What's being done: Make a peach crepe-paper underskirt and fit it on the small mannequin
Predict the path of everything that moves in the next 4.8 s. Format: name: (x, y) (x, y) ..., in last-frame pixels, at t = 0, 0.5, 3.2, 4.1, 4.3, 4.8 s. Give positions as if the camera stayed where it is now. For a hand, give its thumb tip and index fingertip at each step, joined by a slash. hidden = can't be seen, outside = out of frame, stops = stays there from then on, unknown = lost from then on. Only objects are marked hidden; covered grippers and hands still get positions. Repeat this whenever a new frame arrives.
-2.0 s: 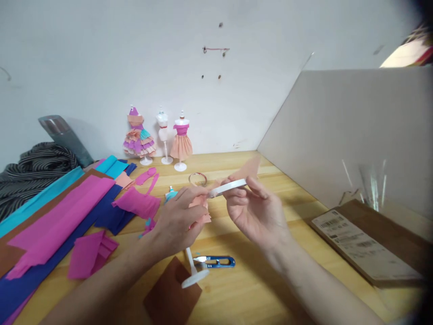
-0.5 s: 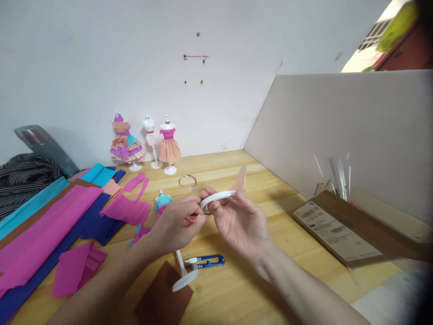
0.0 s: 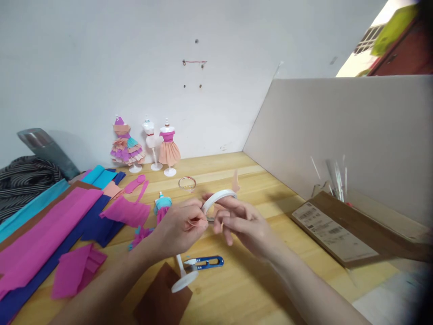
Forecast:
white tape roll: (220, 205) (217, 210) (221, 223) (220, 214) stops
pleated peach crepe-paper strip: (216, 204) (201, 237) (201, 260) (200, 252) (202, 256) (200, 259)
left hand: (204, 220)/(201, 230) (201, 216)/(194, 220) (176, 245)/(165, 261) (170, 239)/(156, 256) (175, 241)/(158, 258) (176, 247)/(165, 263)
right hand: (221, 218)/(207, 200) (230, 231)/(213, 231) (233, 231)/(225, 237) (229, 225)/(219, 226) (229, 226)/(222, 228) (227, 224)/(218, 225)

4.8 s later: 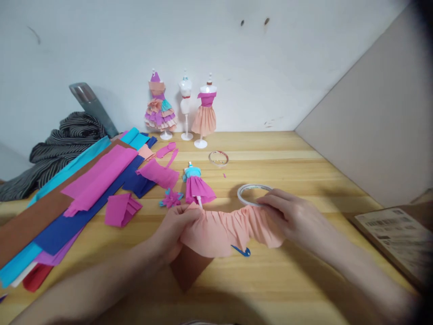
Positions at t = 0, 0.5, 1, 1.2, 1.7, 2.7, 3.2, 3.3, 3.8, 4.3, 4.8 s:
white tape roll: (256, 196) (249, 199) (248, 200) (249, 202) (254, 198) (250, 184) (250, 188) (250, 189) stops
pleated peach crepe-paper strip: (230, 230) (225, 232) (226, 228) (225, 229) (227, 225) (227, 212) (235, 214) (232, 217) (238, 220) (235, 220) (245, 226)
left hand: (207, 214)/(195, 225) (205, 213)/(192, 222) (202, 208)/(189, 220) (202, 208)/(193, 218) (205, 205)/(193, 216) (217, 196)/(203, 208) (227, 197)/(210, 209) (227, 200)/(210, 211) (231, 201)/(214, 211) (222, 204)/(213, 212) (237, 225)/(233, 225)
right hand: (266, 205)/(253, 204) (259, 206)/(250, 210) (260, 214)/(255, 218) (260, 214)/(253, 219) (267, 207)/(254, 209) (264, 193)/(249, 193) unknown

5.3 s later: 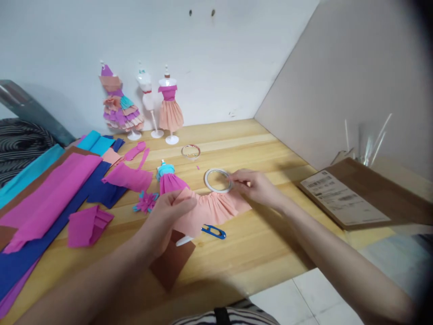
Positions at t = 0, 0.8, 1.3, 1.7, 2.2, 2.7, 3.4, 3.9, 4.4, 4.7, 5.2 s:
white tape roll: (219, 181) (210, 181) stops
pleated peach crepe-paper strip: (210, 209) (214, 210) (213, 213) (208, 217) (210, 215) (211, 212) (210, 216) (214, 210) (214, 206) (203, 206) (196, 211)
small mannequin with turquoise top and magenta skirt: (172, 188) (172, 188) (172, 188) (172, 188) (172, 188) (172, 188) (168, 190) (165, 171) (200, 162) (189, 169) (176, 185)
left hand: (201, 199)/(192, 211) (213, 218)/(210, 215) (220, 233)/(217, 230) (219, 242)/(216, 238) (218, 240)/(215, 240) (216, 238)/(213, 238) (218, 241)/(214, 236) (219, 240)/(216, 241) (194, 205)/(192, 220) (175, 196)/(178, 203) (169, 199)/(173, 207)
right hand: (236, 181)/(227, 182) (202, 185)/(204, 199) (178, 203)/(187, 208) (180, 202)/(183, 206) (186, 194)/(180, 190) (181, 189)/(173, 182) (169, 204)/(179, 207) (166, 185)/(179, 189) (206, 176)/(204, 182) (195, 184)/(194, 191) (179, 202)/(180, 205)

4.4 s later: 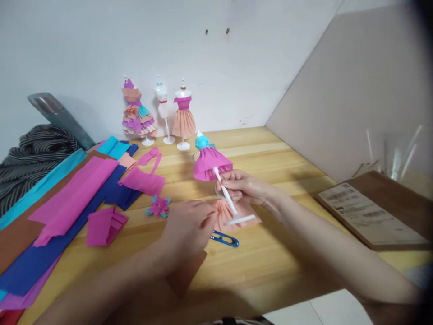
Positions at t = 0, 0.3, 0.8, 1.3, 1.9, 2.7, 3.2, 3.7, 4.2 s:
pleated peach crepe-paper strip: (229, 214) (217, 214) (210, 218) (200, 219) (207, 219) stops
small mannequin with turquoise top and magenta skirt: (215, 170) (204, 176) (191, 191) (191, 196) stops
left hand: (209, 212)/(206, 227) (189, 201)/(192, 209) (183, 204)/(187, 212) (181, 205)/(180, 211) (181, 208)/(181, 207) (179, 202)/(177, 205) (181, 202)/(178, 206) stops
right hand: (221, 183)/(219, 190) (211, 191)/(209, 197) (194, 208)/(194, 211) (188, 212)/(194, 219) (183, 208)/(196, 219) (184, 212)/(197, 221) (184, 207)/(198, 219) stops

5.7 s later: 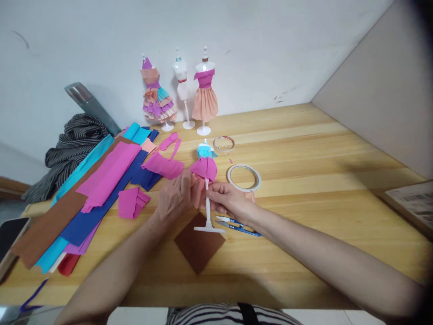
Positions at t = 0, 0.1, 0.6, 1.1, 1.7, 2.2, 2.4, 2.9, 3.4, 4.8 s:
pleated peach crepe-paper strip: (216, 200) (217, 200) (221, 193) (214, 187) (213, 184) (212, 182) (213, 186) (213, 182) (214, 178) (232, 200)
small mannequin with turquoise top and magenta skirt: (206, 178) (207, 178) (219, 166) (226, 155) (222, 151) (220, 142) (225, 132) (247, 140) (258, 119) (201, 155)
left hand: (199, 185)/(195, 182) (198, 185)/(195, 182) (196, 188)/(196, 192) (198, 193)/(202, 191) (202, 188)/(206, 186) (197, 182)/(201, 185) (187, 171)/(189, 174) (184, 165)/(185, 160) (188, 168)/(193, 164) (222, 215)/(232, 219)
right hand: (202, 193)/(210, 201) (202, 193)/(210, 201) (216, 176)/(215, 183) (231, 165)/(233, 173) (224, 164)/(223, 173) (220, 158)/(221, 165) (223, 151)/(225, 157) (247, 154)/(248, 161) (250, 139)/(248, 147) (203, 166)/(200, 167)

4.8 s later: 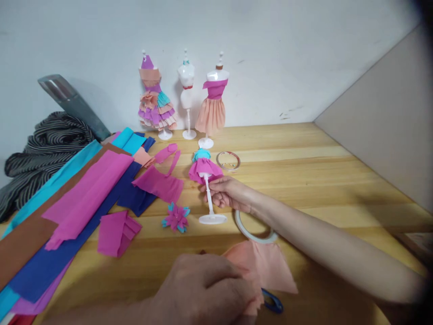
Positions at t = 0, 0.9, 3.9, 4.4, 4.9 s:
white tape roll: (256, 224) (256, 224) (272, 215) (298, 205) (295, 207)
pleated peach crepe-paper strip: (260, 269) (235, 263) (220, 249) (231, 235) (243, 243)
blue thread snips: (269, 301) (249, 290) (309, 229) (338, 216) (347, 223)
left hand: (252, 301)/(264, 303) (215, 230)/(207, 251) unknown
right hand: (206, 188)/(203, 191) (269, 314)/(258, 315) (292, 233)/(281, 228) (308, 217)/(300, 215) (311, 221)/(301, 215)

